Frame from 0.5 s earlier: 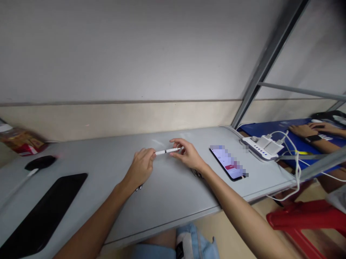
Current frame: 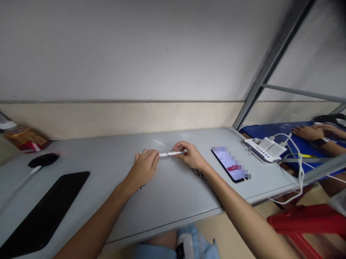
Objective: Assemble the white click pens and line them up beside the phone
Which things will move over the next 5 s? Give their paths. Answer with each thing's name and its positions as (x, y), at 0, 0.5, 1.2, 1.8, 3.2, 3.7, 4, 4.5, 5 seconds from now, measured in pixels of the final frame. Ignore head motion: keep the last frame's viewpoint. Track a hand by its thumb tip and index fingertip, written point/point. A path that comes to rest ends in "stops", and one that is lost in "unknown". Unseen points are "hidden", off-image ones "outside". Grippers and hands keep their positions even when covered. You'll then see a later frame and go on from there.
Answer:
white click pen with grey grip: (167, 154) (168, 154) (173, 148) (167, 154) (167, 155) (168, 155) (165, 156) (188, 148) (193, 148)
left hand: (159, 157)/(159, 160) (159, 157)/(160, 159) (156, 157)/(162, 154) (159, 157)/(160, 160) (161, 158)/(162, 160) (160, 158)/(160, 162) (152, 159)/(155, 164) (160, 157)/(163, 159) (142, 154)/(141, 153)
right hand: (174, 154)/(174, 152) (175, 151)/(175, 156) (187, 148)/(183, 146) (175, 155)/(172, 153) (178, 149)/(179, 160) (175, 154)/(177, 158) (172, 158)/(175, 163) (189, 135)/(185, 140) (193, 134)/(191, 129)

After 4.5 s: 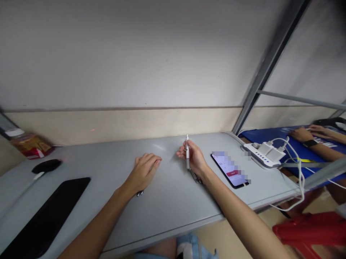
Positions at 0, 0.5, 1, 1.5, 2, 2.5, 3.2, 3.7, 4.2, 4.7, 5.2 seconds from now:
white click pen with grey grip: (188, 153) (192, 153) (191, 154) (186, 159) (186, 169) stops
white click pen with grey grip: hidden (146, 177) (146, 177) (146, 177) (146, 177) (146, 177) (146, 177) (151, 171) (165, 168) (168, 160) (165, 160)
left hand: (160, 163)/(162, 164) (142, 160)/(141, 159) (148, 164)/(148, 162) (152, 166)/(152, 163) (152, 166)/(152, 164) (153, 165)/(153, 163) (154, 166)/(153, 165) (153, 172)/(156, 167) (164, 169)/(166, 167) (158, 162)/(159, 164) (153, 162)/(155, 169)
right hand: (188, 140)/(184, 146) (192, 139)/(190, 134) (191, 140)/(189, 136) (183, 145)/(179, 146) (179, 157)/(180, 153) (184, 159)/(181, 152) (183, 165)/(181, 157) (185, 154)/(184, 151) (170, 168)/(166, 162) (174, 157)/(176, 168) (172, 160)/(173, 164)

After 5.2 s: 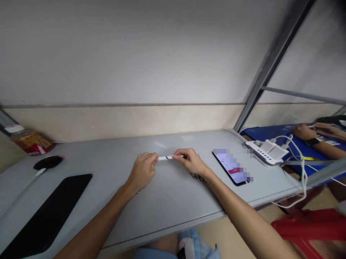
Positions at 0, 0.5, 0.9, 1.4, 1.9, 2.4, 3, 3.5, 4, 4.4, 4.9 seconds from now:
white click pen with grey grip: (167, 158) (166, 156) (168, 157) (169, 158) (172, 155) (174, 153) (169, 157) stops
left hand: (155, 159)/(156, 166) (157, 158)/(158, 163) (161, 160)/(161, 162) (161, 160)/(163, 161) (159, 160)/(165, 155) (157, 158)/(162, 157) (160, 161)/(161, 162) stops
right hand: (174, 157)/(174, 162) (174, 157)/(173, 153) (176, 156)/(175, 158) (177, 159)/(175, 158) (181, 155)/(176, 155) (184, 152)/(178, 150) (174, 159)/(170, 156) (175, 159)/(174, 152) (177, 154)/(179, 160) (176, 158)/(176, 156) (177, 154)/(179, 161)

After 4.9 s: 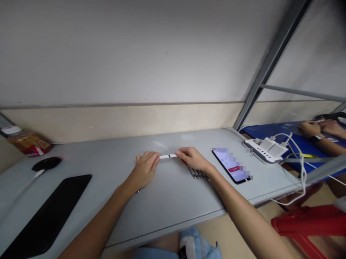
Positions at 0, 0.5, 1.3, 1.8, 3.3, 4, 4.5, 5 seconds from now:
white click pen with grey grip: (169, 156) (166, 157) (192, 152) (191, 152) (184, 164) hidden hidden hidden
white click pen with grey grip: hidden hidden (143, 173) (143, 173) (143, 173) (165, 160) (169, 155) (167, 155)
left hand: (160, 159)/(161, 162) (154, 159)/(157, 163) (151, 156)/(150, 156) (147, 161)/(147, 158) (148, 163)/(144, 163) (166, 162)/(166, 164) (158, 159)/(159, 164) (159, 158)/(159, 163)
right hand: (177, 153)/(179, 161) (172, 157)/(174, 165) (191, 138)/(189, 133) (189, 138)/(188, 135) (178, 161)/(180, 152) (172, 157)/(172, 159) (177, 150)/(179, 162) (177, 151)/(176, 159)

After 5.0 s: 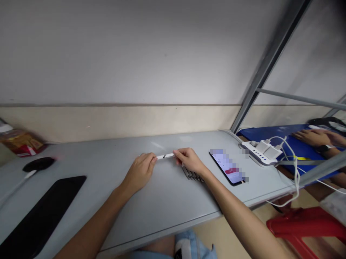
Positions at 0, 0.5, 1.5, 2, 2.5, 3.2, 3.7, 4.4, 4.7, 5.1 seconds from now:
white click pen with grey grip: (164, 156) (164, 156) (167, 159) (168, 157) (172, 152) (167, 158) stops
left hand: (156, 159)/(156, 164) (157, 161)/(158, 162) (157, 161)/(156, 167) (159, 162)/(162, 161) (155, 159)/(159, 158) (158, 162)/(159, 165) stops
right hand: (174, 152)/(173, 160) (173, 157)/(172, 152) (174, 160)/(171, 159) (178, 157)/(172, 157) (185, 151)/(179, 150) (172, 156)/(171, 161) (172, 160)/(172, 155) (174, 158)/(174, 160) stops

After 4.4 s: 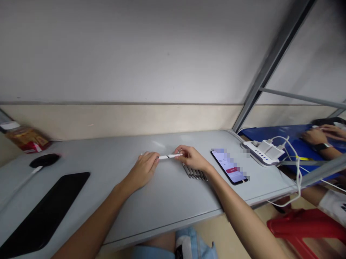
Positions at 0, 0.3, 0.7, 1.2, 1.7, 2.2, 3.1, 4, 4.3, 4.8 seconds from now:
white click pen with grey grip: (167, 156) (167, 156) (168, 157) (166, 157) (195, 152) (195, 153) (178, 159) (180, 162) stops
left hand: (160, 160)/(161, 162) (159, 160)/(160, 162) (159, 160)/(159, 164) (155, 159)/(157, 162) (150, 155)/(148, 153) (142, 160)/(140, 158) (142, 162)/(142, 160) stops
right hand: (175, 156)/(176, 158) (175, 159)/(175, 157) (174, 158)/(173, 158) (174, 155)/(176, 163) (192, 136)/(188, 135) (192, 136)/(190, 134) (175, 156)/(171, 145) (177, 158)/(177, 154) stops

